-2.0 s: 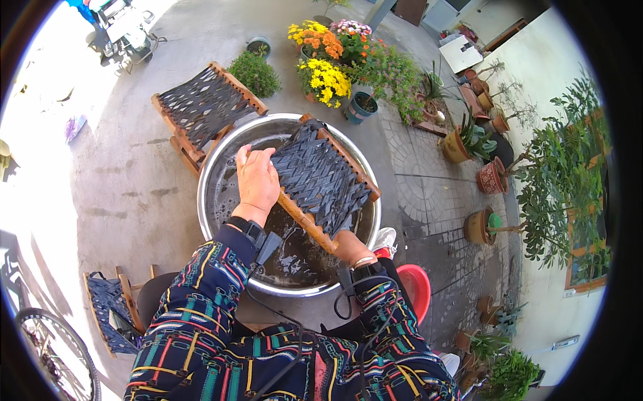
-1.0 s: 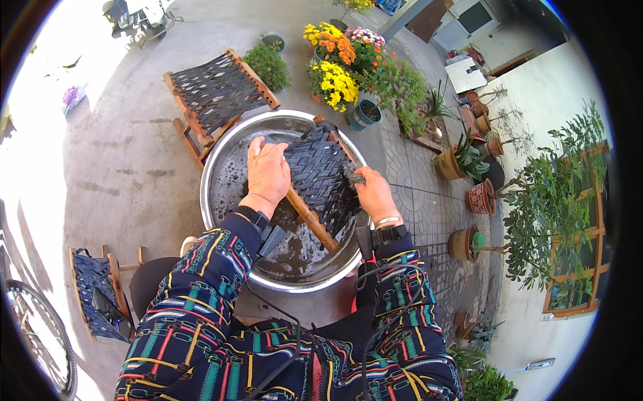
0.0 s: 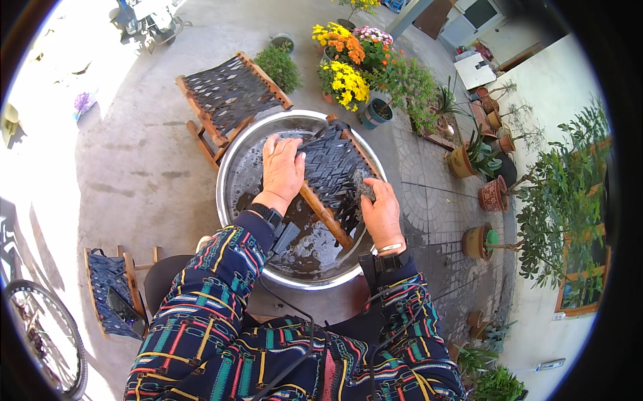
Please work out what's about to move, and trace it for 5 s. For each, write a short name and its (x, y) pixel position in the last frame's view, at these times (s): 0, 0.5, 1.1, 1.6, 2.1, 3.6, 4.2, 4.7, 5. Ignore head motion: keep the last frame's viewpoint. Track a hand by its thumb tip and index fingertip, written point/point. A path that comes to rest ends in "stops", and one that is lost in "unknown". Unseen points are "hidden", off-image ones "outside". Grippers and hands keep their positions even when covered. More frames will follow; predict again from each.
wooden folding stool with dark woven seat: (330, 178) (328, 178) (329, 177) (326, 176) (322, 183) (326, 175) (311, 174) (301, 169) (305, 172)
steel wool scrubber: (365, 187) (351, 217) (338, 246) (333, 248) hidden (354, 243) (354, 243) (341, 234) (343, 233)
left hand: (299, 156)/(300, 141) (264, 200)/(250, 197) (277, 149)/(269, 140) (321, 204)/(310, 169) (317, 237)/(316, 201) (307, 179)/(320, 161) (273, 167)/(284, 145) (259, 162)/(262, 142) (261, 161)/(267, 144)
right hand: (367, 196)/(369, 181) (336, 244)/(339, 234) (330, 255)/(332, 243) (328, 253)/(332, 241) (327, 248)/(330, 241) (352, 244)/(355, 233) (352, 245)/(354, 234) (336, 241)/(339, 222) (333, 237)/(337, 220)

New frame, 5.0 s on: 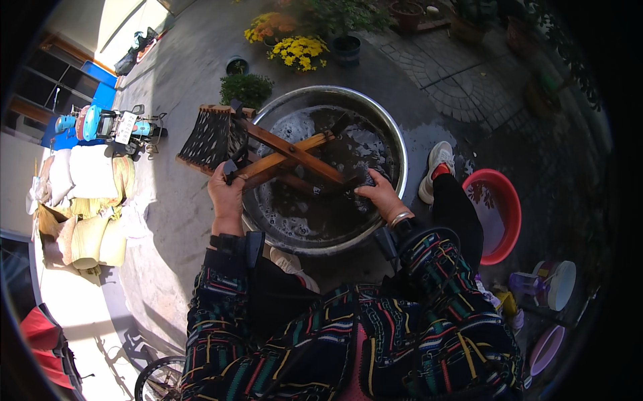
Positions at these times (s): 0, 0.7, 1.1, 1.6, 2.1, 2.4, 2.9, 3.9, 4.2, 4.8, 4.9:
wooden folding stool with dark woven seat: (284, 154) (302, 153) (293, 149) (310, 146) (305, 148) (310, 144) (301, 143) stops
steel wool scrubber: (366, 178) (377, 139) (326, 104) (291, 155) (296, 195) (368, 189) (359, 176) (339, 149) (301, 175) (336, 151) (338, 152)
left hand: (243, 173)/(238, 159) (260, 169)/(254, 161) (260, 170)/(264, 175) (314, 194)/(315, 200) (280, 185)/(276, 175) (309, 192)/(299, 172) (305, 189)/(298, 173) (316, 189)/(302, 179) stops
right hand: (355, 188)/(354, 170) (361, 151)/(360, 133) (324, 123)/(324, 99) (307, 164)/(293, 149) (305, 198)/(290, 187) (356, 199)/(365, 178) (356, 213)/(355, 209) (340, 151)/(340, 140) (308, 179)/(306, 174) (333, 160)/(333, 154) (338, 157)/(338, 150)

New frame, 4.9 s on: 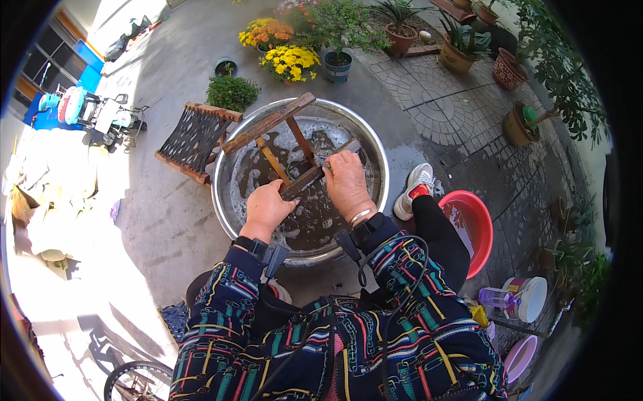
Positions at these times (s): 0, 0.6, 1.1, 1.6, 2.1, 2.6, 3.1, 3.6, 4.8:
steel wool scrubber: (325, 164) (295, 181) (327, 160) (296, 182) (289, 187) (325, 160) (342, 162) (350, 148) (346, 145)
right hand: (325, 170)/(326, 163) (305, 188)/(304, 186) (327, 172)/(327, 163) (306, 193)/(302, 186) (307, 195)/(297, 185) (328, 177)/(324, 160) (345, 169)/(340, 155) (349, 150)/(349, 142) (344, 153)/(342, 147)

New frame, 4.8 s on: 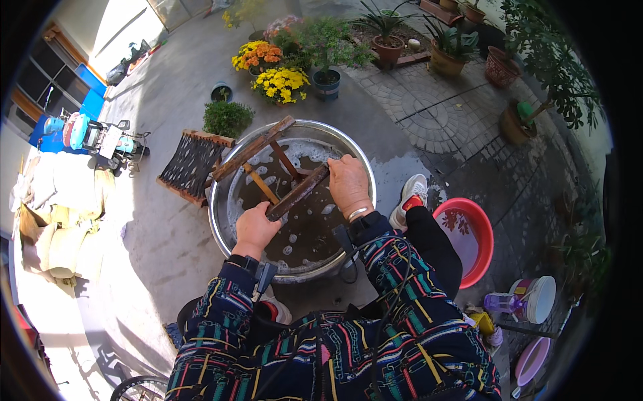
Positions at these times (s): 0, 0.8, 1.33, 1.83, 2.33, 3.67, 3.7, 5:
steel wool scrubber: (330, 164) (343, 172) (307, 236) (293, 190) (275, 207) hidden hidden hidden
right hand: (328, 172)/(326, 167) (344, 171)/(344, 168) (311, 242)/(305, 235) (296, 197)/(294, 192) (289, 212)/(286, 210) (307, 176)/(310, 177) (313, 169)/(315, 170) (326, 161)/(329, 162)

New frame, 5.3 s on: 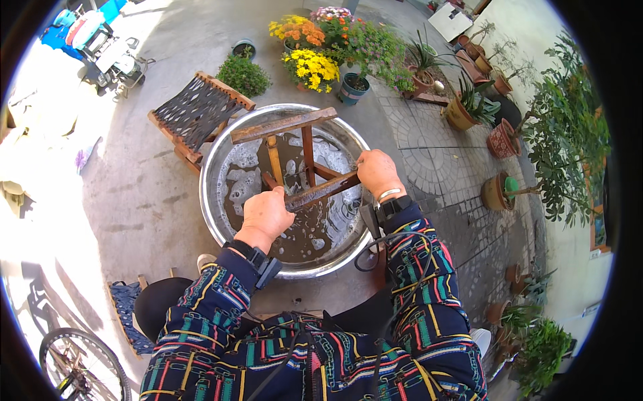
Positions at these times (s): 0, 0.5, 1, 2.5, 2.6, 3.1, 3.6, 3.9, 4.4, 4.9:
wooden folding stool with dark woven seat: (295, 163) (294, 164) (295, 163) (297, 172) (297, 173) (302, 180) (313, 186) (312, 184) (313, 181) (315, 179)
steel wool scrubber: hidden hidden (307, 192) (344, 185) (345, 186) (302, 218) (333, 219) (314, 223) hidden hidden
left hand: (287, 211)/(282, 192) (288, 212)/(282, 197) (291, 210)/(283, 198) (299, 221)/(288, 197) (296, 220)/(286, 201) (305, 234)/(289, 220) (309, 240)/(297, 224) (311, 239)/(300, 218) (311, 243)/(305, 219) (314, 246)/(309, 223)
right hand: (356, 164)/(356, 165) (345, 171)/(342, 172) (312, 187)/(308, 190) (341, 187)/(339, 184) (342, 189)/(342, 184) (303, 218)/(302, 215) (325, 221)/(326, 218) (310, 225)/(310, 223) (302, 210)/(304, 209) (293, 200)/(295, 198)

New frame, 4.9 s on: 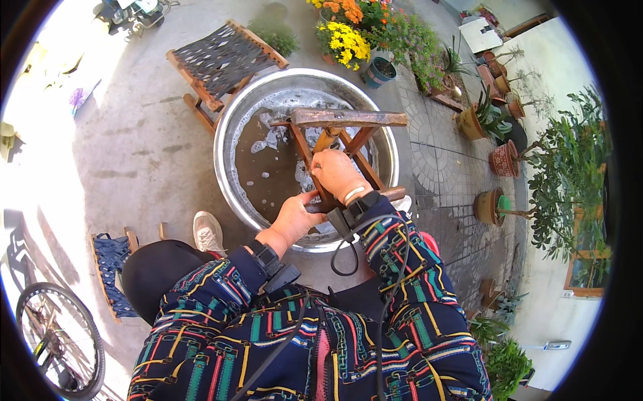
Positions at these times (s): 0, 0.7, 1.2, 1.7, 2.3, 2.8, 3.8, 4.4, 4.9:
steel wool scrubber: hidden (358, 213) (346, 221) (335, 230) (337, 196) (339, 195) (351, 194) (316, 190) (304, 193)
left hand: (327, 220)/(324, 196) (328, 207)/(318, 182) (323, 210)/(315, 184) (325, 207)/(317, 183) (329, 209)/(318, 185) (329, 208)/(320, 184) (329, 208)/(320, 184) (326, 200)/(320, 186) (328, 198)/(320, 187)
right hand: (312, 169)/(314, 168) (352, 217)/(352, 213) (330, 199)/(329, 192) (337, 240)/(330, 229) (347, 194)/(345, 189) (352, 191)/(349, 188) (354, 189)/(351, 187) (316, 192)/(317, 188) (314, 191)/(314, 189)

